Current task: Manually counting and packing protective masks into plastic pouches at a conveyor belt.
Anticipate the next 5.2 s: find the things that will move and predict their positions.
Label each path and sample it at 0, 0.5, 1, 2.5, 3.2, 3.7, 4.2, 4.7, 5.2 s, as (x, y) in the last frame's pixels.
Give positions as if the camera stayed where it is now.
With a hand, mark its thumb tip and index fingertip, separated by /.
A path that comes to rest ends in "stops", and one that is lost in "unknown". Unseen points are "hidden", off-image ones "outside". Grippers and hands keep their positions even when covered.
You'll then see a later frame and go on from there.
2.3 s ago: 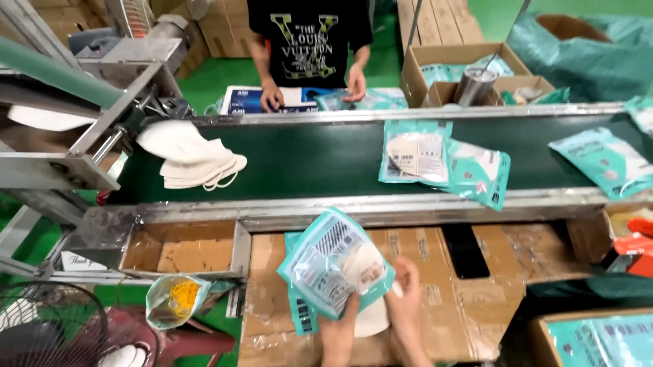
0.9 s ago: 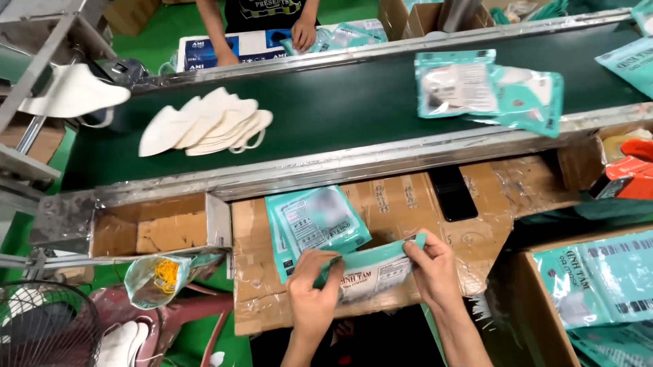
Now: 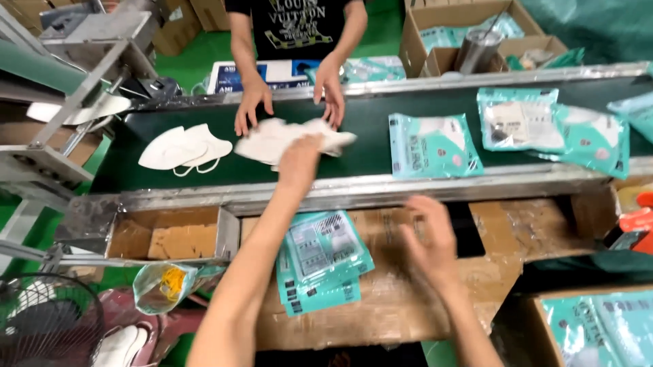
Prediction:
teal mask pouch: (326, 245) (326, 245) (326, 245) hidden hidden (356, 254) (397, 268) (369, 317) (406, 316)
stack of white masks: (291, 142) (430, 264) (426, 270) hidden hidden (388, 309) (398, 273) hidden hidden
left hand: (312, 157)/(315, 142) (419, 295)/(394, 227) (416, 286)/(403, 246) unknown
right hand: (400, 227)/(408, 203) (430, 284)/(444, 243) (432, 290)/(444, 258) unknown

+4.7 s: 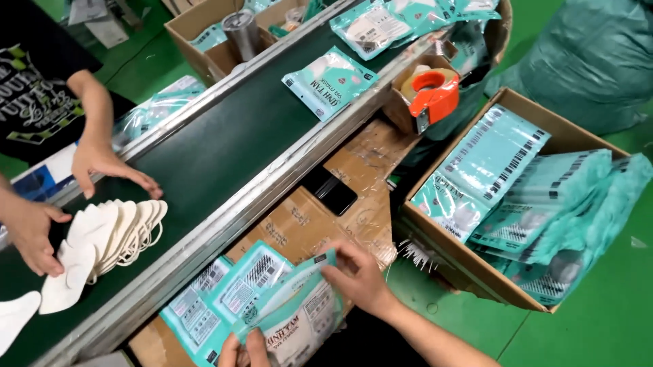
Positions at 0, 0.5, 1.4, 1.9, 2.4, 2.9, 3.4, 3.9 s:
teal mask pouch: (291, 314) (317, 288) (327, 30) stops
cardboard-lined collection sack: (474, 46) (474, 46) (474, 46) (446, 3) (451, 20) (437, 0) (456, 8) (446, 7)
left hand: (264, 330)/(263, 314) (281, 286)/(280, 283) (348, 91)/(321, 73) (352, 117)/(339, 76) (352, 117)/(343, 77) (355, 114)/(345, 77) stops
right hand: (327, 272)/(327, 251) (331, 245)/(333, 246) (471, 81)/(476, 76) (466, 67)/(476, 73) (494, 84)/(497, 85) (498, 65)/(500, 69) (480, 75)/(484, 66) (478, 75)/(487, 73)

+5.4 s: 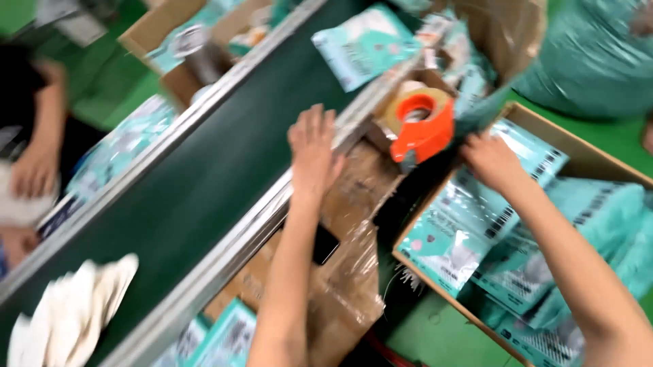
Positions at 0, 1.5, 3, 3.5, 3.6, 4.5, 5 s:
teal mask pouch: (227, 336) (227, 336) (239, 356) outside outside (249, 349) outside
stack of white masks: (71, 311) (275, 361) outside outside outside outside hidden
left hand: (340, 157)/(324, 115) outside/(257, 318) outside outside outside outside outside
right hand: (468, 168)/(460, 159) (312, 358)/(299, 304) (314, 354)/(313, 340) outside outside outside outside

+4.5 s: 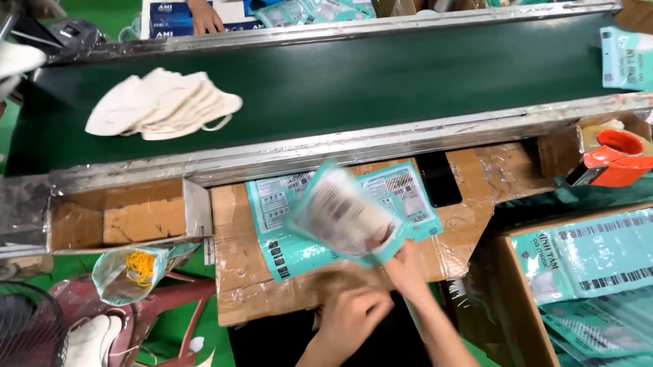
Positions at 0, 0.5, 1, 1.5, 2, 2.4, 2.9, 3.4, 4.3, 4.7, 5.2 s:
teal mask pouch: (345, 216) (352, 253) (352, 272) (409, 151) (461, 78) stops
stack of white masks: (163, 104) (163, 104) (163, 104) (163, 104) (345, 178) (432, 228) (430, 249) (402, 243) (412, 241) (474, 236) (411, 259)
single white mask: hidden hidden hidden hidden (273, 82) (285, 95) (407, 214) hidden hidden hidden hidden
left hand: (380, 285)/(375, 272) (316, 248)/(314, 238) (326, 252)/(323, 248) (317, 160)/(288, 132) (348, 187)/(360, 173) (323, 124)/(319, 98) (386, 206)/(383, 201) (385, 266)/(370, 219) (395, 260)/(382, 225) (403, 237)/(409, 229) (387, 231)/(389, 225)
right hand: (375, 243)/(373, 237) (391, 231)/(397, 215) (376, 242)/(379, 238) (403, 170)/(413, 164) (383, 203)/(397, 163) (418, 234)/(425, 218) (406, 250)/(410, 232) (395, 263)/(422, 207) (413, 260)/(420, 237) (497, 240)/(498, 227) (410, 246)/(417, 248)

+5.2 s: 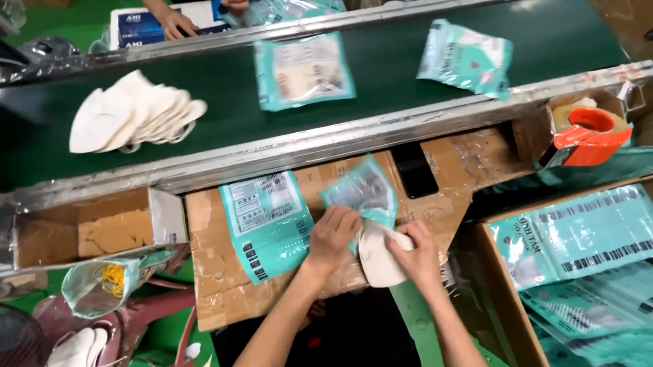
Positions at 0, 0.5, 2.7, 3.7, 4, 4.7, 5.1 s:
teal mask pouch: (361, 194) (315, 215) (301, 283) (470, 57) stops
stack of white masks: (384, 253) (350, 254) hidden hidden hidden hidden hidden
left hand: (359, 227)/(360, 221) (337, 250)/(331, 236) (258, 301)/(235, 282) (248, 235)/(218, 222) (241, 238)/(222, 223) (209, 245)/(226, 226) (234, 216)/(219, 206)
right hand: (387, 239)/(395, 240) (360, 238)/(369, 221) (288, 289)/(292, 279) (307, 195)/(306, 181) (302, 200)/(299, 182) (298, 219)/(301, 190) (291, 199)/(299, 178)

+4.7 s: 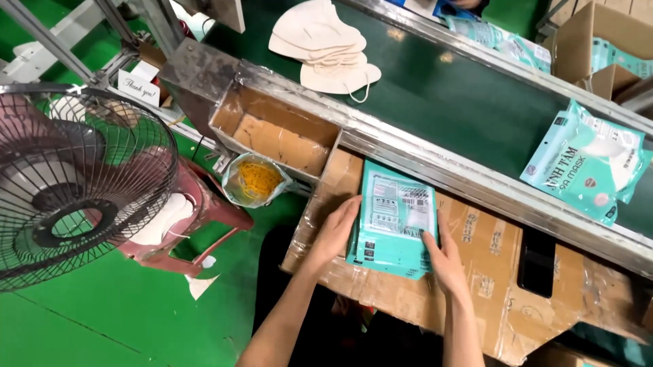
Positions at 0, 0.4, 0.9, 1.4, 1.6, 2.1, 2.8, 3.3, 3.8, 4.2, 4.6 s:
teal mask pouch: hidden hidden hidden hidden hidden (419, 218) (419, 218) (410, 210) (396, 210) (407, 220) (462, 217)
stack of white masks: (324, 49) (324, 49) (324, 49) (420, 89) (504, 205) (515, 303) (508, 300) (483, 273) (463, 267) (421, 274) (445, 274)
left hand: (353, 203)/(364, 196) (372, 192)/(358, 173) (402, 206)/(383, 166) (449, 107)/(451, 90) (510, 216)/(537, 199) (492, 325)/(502, 253) (489, 306)/(487, 265) (394, 252)/(409, 243) (393, 240)/(398, 235) (415, 256)/(424, 245) (443, 290)/(457, 284)
right hand: (426, 235)/(438, 212) (425, 213)/(435, 199) (434, 224)/(435, 211) (456, 252)/(452, 236) (536, 284)/(588, 268) (507, 316)/(559, 286) (500, 315)/(501, 299) (503, 282)/(508, 272) (485, 266)/(472, 253) (443, 264)/(443, 256) (457, 269)/(467, 261)

